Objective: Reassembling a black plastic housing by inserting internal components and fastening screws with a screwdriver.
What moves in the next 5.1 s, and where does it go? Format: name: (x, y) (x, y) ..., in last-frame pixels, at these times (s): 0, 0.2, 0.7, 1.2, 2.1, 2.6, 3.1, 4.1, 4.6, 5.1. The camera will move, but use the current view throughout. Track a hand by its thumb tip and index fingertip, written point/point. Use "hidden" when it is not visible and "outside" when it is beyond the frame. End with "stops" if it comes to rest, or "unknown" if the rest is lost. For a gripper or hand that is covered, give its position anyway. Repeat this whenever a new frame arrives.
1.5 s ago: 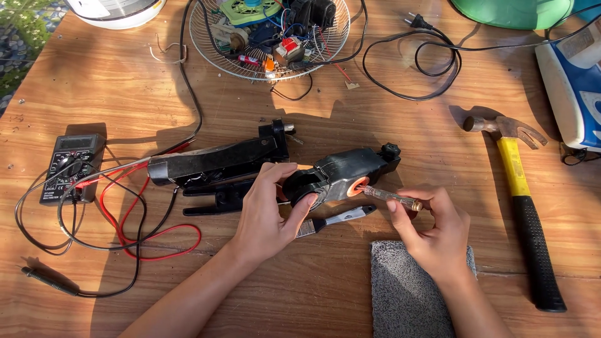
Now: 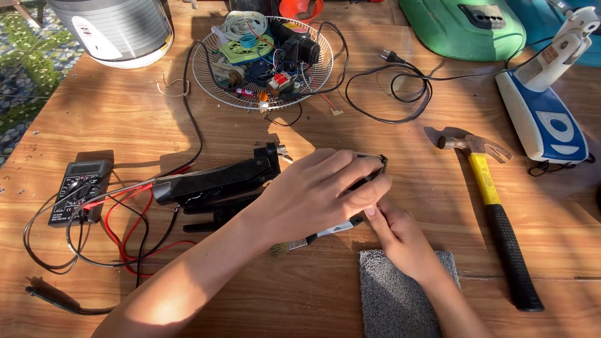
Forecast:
black plastic housing with label: (364, 177) (375, 176) (474, 156) (554, 197) (463, 185) (465, 249) (441, 254) (441, 203) (368, 207) (333, 243)
left hand: (373, 189)/(376, 180) (367, 220)/(363, 214) (325, 181)/(327, 147) (291, 230)/(297, 212) (282, 237)/(300, 218) (281, 245)/(301, 225) (282, 245)/(304, 226) (278, 254)/(301, 227) (300, 256)/(277, 200) (285, 249)/(280, 198)
right hand: (371, 209)/(371, 223) (386, 206)/(381, 223) (451, 194)/(441, 202) (503, 216)/(480, 215) (450, 224)/(440, 234) (431, 245)/(414, 247) (433, 242)/(416, 248) (431, 227)/(403, 220) (368, 233)/(363, 240) (354, 246)/(360, 254)

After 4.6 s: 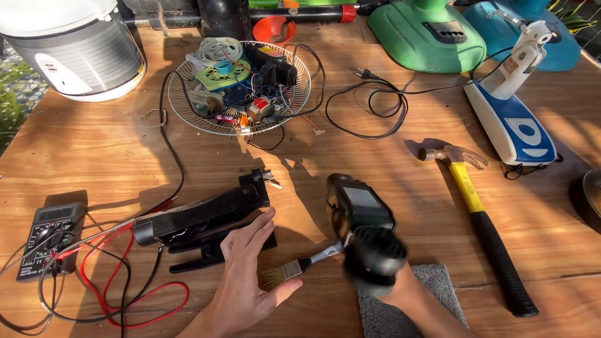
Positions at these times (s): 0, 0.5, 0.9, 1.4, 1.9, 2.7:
black plastic housing with label: (363, 221) (332, 261) (332, 256) (321, 236) (303, 222) (298, 223)
clear-handled screwdriver: hidden hidden hidden hidden (336, 241) (333, 263)
left hand: (301, 279)/(273, 224) (286, 273)/(276, 222) (296, 274)/(278, 227) (310, 291)/(284, 235) (295, 265)/(275, 224) (287, 266)/(266, 223)
right hand: (366, 248)/(361, 254) (354, 262)/(360, 270) (354, 261)/(359, 270) (342, 254)/(342, 245) (334, 247)/(338, 234) (352, 257)/(348, 236)

